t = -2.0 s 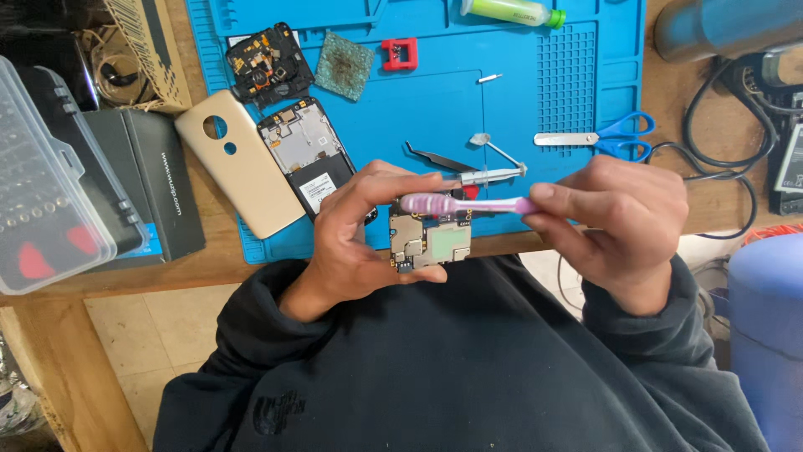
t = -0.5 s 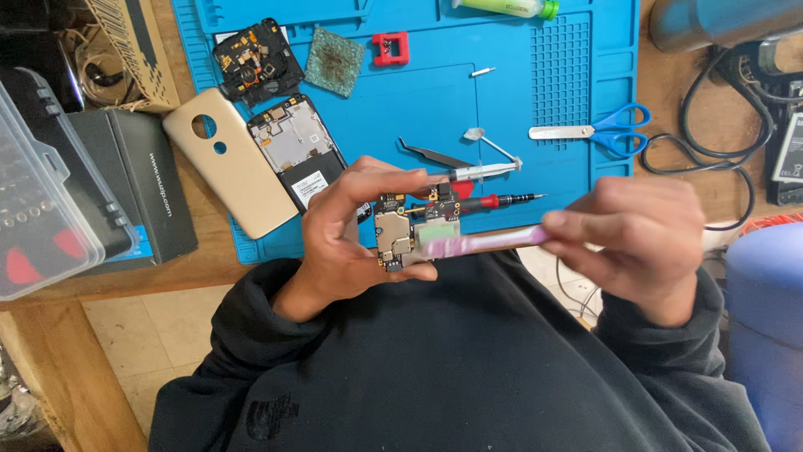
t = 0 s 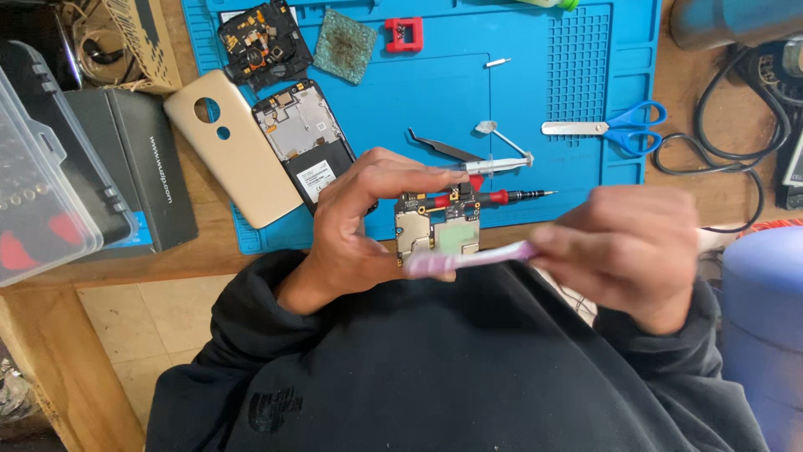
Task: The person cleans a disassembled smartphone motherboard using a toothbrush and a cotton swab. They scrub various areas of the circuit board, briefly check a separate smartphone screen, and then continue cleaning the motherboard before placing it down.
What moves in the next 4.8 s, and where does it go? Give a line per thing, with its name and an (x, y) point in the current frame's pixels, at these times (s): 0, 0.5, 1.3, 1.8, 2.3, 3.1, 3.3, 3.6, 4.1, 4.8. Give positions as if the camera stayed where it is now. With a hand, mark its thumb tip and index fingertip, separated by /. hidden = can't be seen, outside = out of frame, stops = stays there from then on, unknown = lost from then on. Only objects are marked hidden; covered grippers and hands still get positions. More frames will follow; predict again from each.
smartphone motherboard: (437, 226) (431, 234) (435, 237) (432, 234) (405, 208) (416, 217) (426, 215) (427, 213) (422, 219) (428, 224)
purple and white toothbrush: (492, 255) (545, 205) (521, 216) (526, 202) (591, 107) (561, 96) stops
white cotton swab: (512, 144) (512, 144) (512, 144) (512, 144) (512, 144) (500, 143) (532, 162) (494, 187) (483, 223) (468, 242)
small white cotton wad: (486, 127) (486, 127) (486, 127) (486, 127) (486, 127) (484, 133) (528, 149) (499, 177) (448, 226) (431, 249)
left hand: (456, 273)/(439, 180) (441, 284)/(430, 186) (452, 279)/(440, 186) (443, 280)/(430, 183) (422, 257)/(393, 149) (430, 264)/(409, 162) (439, 260)/(418, 160) (439, 260)/(421, 161) (439, 268)/(417, 166) (441, 273)/(423, 170)
right hand: (527, 263)/(539, 234) (570, 212)/(593, 198) (553, 226)/(574, 204) (557, 209)/(578, 194) (590, 123)/(612, 120) (519, 136)/(527, 142) (550, 174)/(552, 171) (523, 182)/(505, 208) (510, 223)/(510, 209) (500, 248)/(498, 227)

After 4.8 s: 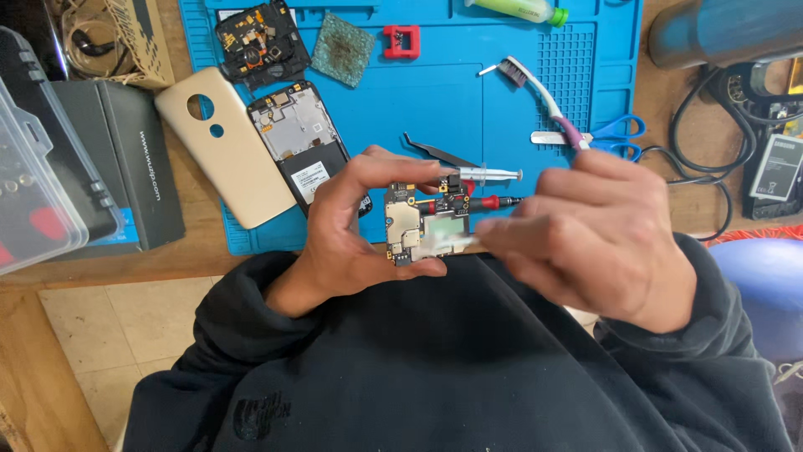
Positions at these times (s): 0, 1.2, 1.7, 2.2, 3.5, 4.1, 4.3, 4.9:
white cotton swab: (467, 240) (433, 246) (444, 225) (446, 216) (479, 235) (494, 214) (515, 212) (463, 247)
small white cotton wad: (433, 246) (397, 252) (409, 231) (411, 221) (447, 241) (459, 217) (479, 217) (427, 256)
right hand: (497, 247)/(493, 228) (463, 259)/(457, 234) (466, 242)/(473, 222) (480, 222)/(475, 212) (516, 239)/(510, 237) (522, 212)/(539, 218) (540, 213)/(557, 212) (490, 242)/(493, 243)

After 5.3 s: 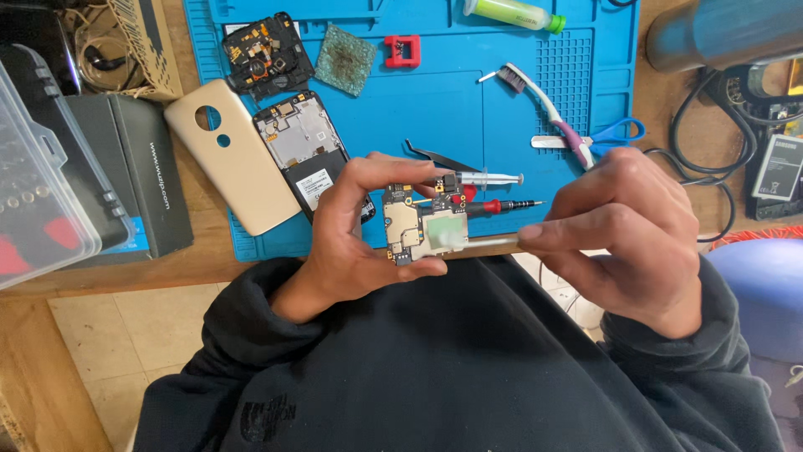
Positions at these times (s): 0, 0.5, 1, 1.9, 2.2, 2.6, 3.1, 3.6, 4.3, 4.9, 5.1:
smartphone motherboard: (424, 222) (424, 225) (420, 217) (425, 227) (423, 227) (431, 230) (437, 234) (435, 234) (433, 231) stops
white cotton swab: (489, 241) (475, 238) (469, 250) (477, 243) (473, 236) (446, 254) (452, 234) (452, 212) (450, 217) (455, 224) (464, 221)
small white cotton wad: (453, 239) (438, 251) (432, 247) (437, 246) (435, 246) (415, 261) (420, 238) (420, 214) (414, 226) (411, 222) (426, 206)
left hand: (438, 271)/(420, 172) (440, 272)/(420, 175) (434, 262)/(416, 165) (442, 277)/(427, 178) (439, 275)/(421, 176) (449, 278)/(431, 185) (456, 285)/(438, 187) (451, 279)/(437, 182) (444, 276)/(433, 180) stops
right hand: (533, 238)/(532, 234) (503, 226)/(517, 231) (504, 256)/(501, 241) (499, 245)/(504, 223) (497, 231)/(502, 221) (473, 254)/(474, 233) (480, 238)/(483, 218) (484, 223)/(486, 203) (486, 217)/(481, 207) (495, 229)/(502, 213) (502, 229)/(506, 209)

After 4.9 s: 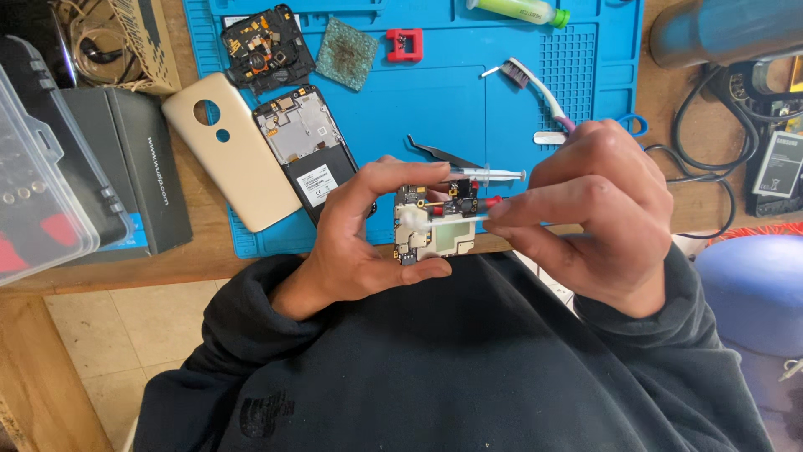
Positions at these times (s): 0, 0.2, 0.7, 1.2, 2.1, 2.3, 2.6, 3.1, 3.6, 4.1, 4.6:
smartphone motherboard: (434, 225) (434, 225) (433, 227) (433, 227) (433, 220) (434, 221) (432, 222) (432, 221) (425, 216) (393, 209) (386, 214)
white cotton swab: (459, 220) (469, 217) (450, 203) (449, 210) (444, 211) (439, 221) (442, 199) (448, 204) (465, 132) (474, 139) (474, 139)
small white cotton wad: (414, 218) (429, 202) (418, 197) (413, 227) (410, 217) (405, 235) (410, 213) (416, 213) (442, 164) (404, 152) (399, 156)
left hand: (445, 273)/(433, 173) (445, 271)/(432, 173) (442, 272)/(431, 175) (442, 272)/(434, 175) (445, 269)/(432, 168) (444, 268)/(433, 170) (444, 270)/(432, 170) (443, 267)/(432, 171) (433, 259)/(420, 160) (409, 254)/(386, 150) (401, 260)/(384, 154)
right hand: (498, 225)/(506, 209) (506, 226)/(510, 205) (479, 210)/(481, 199) (477, 209)/(481, 200) (476, 226)/(470, 201) (470, 225)/(467, 212) (472, 207)/(472, 192) (479, 209)/(483, 204) (489, 136)/(499, 119) outside outside

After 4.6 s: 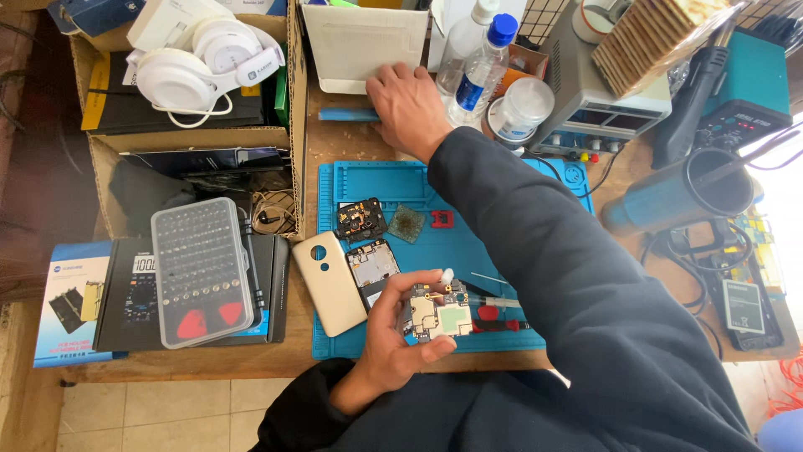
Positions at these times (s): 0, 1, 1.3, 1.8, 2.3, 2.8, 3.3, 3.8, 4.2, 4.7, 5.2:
smartphone in blue case: (351, 114) (494, 186) (499, 174) (495, 185) (492, 186) (493, 187) (490, 189) (497, 187) (491, 191) (489, 189) (485, 177)
right hand: (373, 124)/(376, 91) (534, 163)/(456, 180) (482, 229)/(463, 175) (493, 215)/(467, 191) (480, 236)/(467, 195) (481, 235)/(467, 198) (478, 238)/(466, 205) (491, 239)/(469, 196) (498, 233)/(464, 196) (523, 183)/(459, 189) (485, 234)/(473, 178)

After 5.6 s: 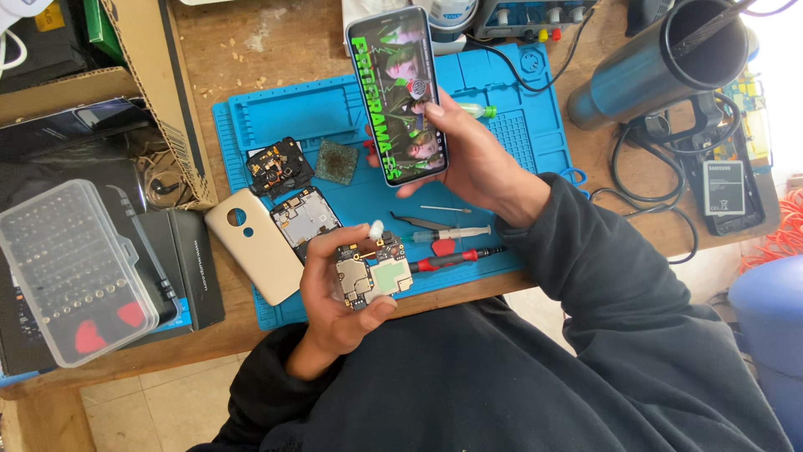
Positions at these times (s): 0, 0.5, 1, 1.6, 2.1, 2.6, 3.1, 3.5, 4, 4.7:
smartphone in blue case: (398, 97) (400, 116) (409, 117) (424, 126) (396, 112) (395, 120) (381, 120) (390, 129) (389, 133) (393, 140)
right hand: (428, 110)/(393, 86) (412, 133)/(386, 122) (431, 102)/(378, 114) (447, 97)/(395, 121) (437, 90)/(372, 105) (441, 88)/(370, 113) (432, 92)/(361, 121) (429, 106)/(365, 140) (437, 101)/(368, 138) (426, 110)/(366, 146)

